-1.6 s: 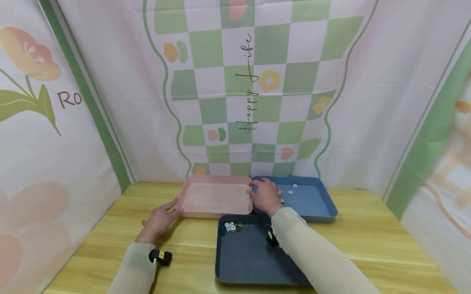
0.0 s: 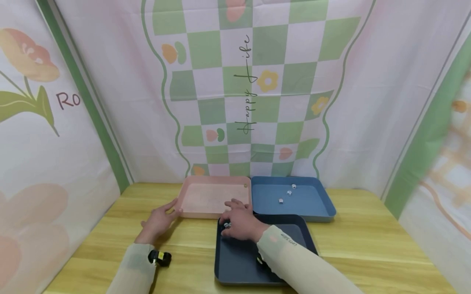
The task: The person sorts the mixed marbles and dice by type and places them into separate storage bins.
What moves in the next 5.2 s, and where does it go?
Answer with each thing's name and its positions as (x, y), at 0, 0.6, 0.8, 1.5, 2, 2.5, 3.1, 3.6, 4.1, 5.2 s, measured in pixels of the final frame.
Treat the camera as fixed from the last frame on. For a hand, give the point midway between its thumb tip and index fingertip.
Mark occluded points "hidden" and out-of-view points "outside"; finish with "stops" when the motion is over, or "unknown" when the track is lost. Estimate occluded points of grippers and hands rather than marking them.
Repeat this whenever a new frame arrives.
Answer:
dark blue marble: hidden hidden hidden (222, 227) (231, 208) (242, 193) (249, 190) (247, 200) stops
right hand: (231, 230) (231, 229) (231, 229) (232, 229) (240, 209) (252, 193) (258, 189) (257, 182) (259, 183) (239, 209)

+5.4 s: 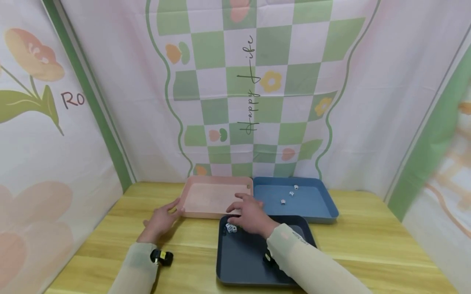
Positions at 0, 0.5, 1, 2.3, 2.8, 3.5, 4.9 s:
dark green marble: (224, 233) hidden hidden (223, 235) (225, 231) (250, 190) (248, 186)
right hand: (238, 218) (236, 231) (235, 235) (234, 241) (236, 235) (259, 189) (260, 186)

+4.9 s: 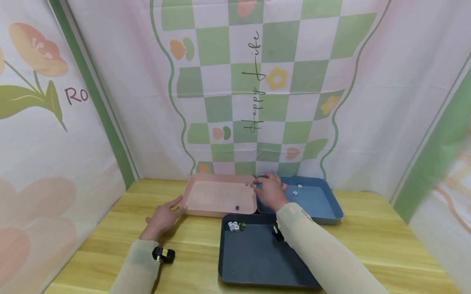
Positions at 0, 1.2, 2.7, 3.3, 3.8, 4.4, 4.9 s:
dark green marble: (252, 185) (228, 185) stops
right hand: (263, 186) (251, 196) (236, 229) (236, 230) (237, 232) (236, 233) (238, 223)

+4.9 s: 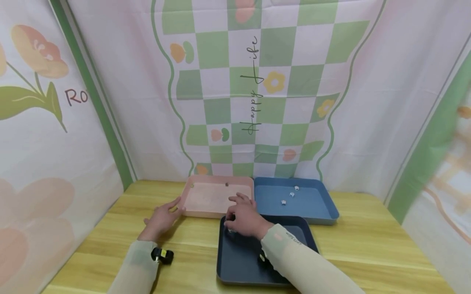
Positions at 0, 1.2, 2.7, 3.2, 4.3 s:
blue marble: (227, 220) (250, 188) (243, 185) stops
right hand: (236, 224) (258, 187) (253, 190) (249, 205) (252, 228)

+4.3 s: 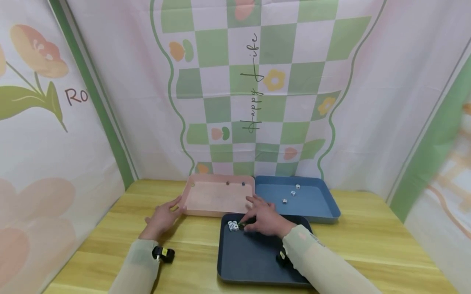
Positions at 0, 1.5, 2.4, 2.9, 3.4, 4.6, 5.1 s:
amber marble: (241, 228) (242, 229) (243, 227) (245, 215) (243, 203) hidden hidden
right hand: (253, 227) (253, 231) (253, 227) (254, 215) (252, 204) (254, 187) (252, 192)

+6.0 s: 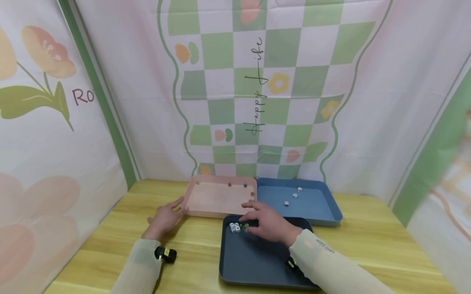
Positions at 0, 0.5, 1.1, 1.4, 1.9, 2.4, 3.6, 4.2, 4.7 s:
yellow-green marble: (247, 226) (247, 226) (247, 226) (247, 225) (247, 226) (248, 227) (249, 204) (253, 188) (251, 188)
right hand: (253, 226) (254, 230) (255, 229) (256, 227) (258, 228) (258, 228) (258, 206) (262, 188) (260, 183)

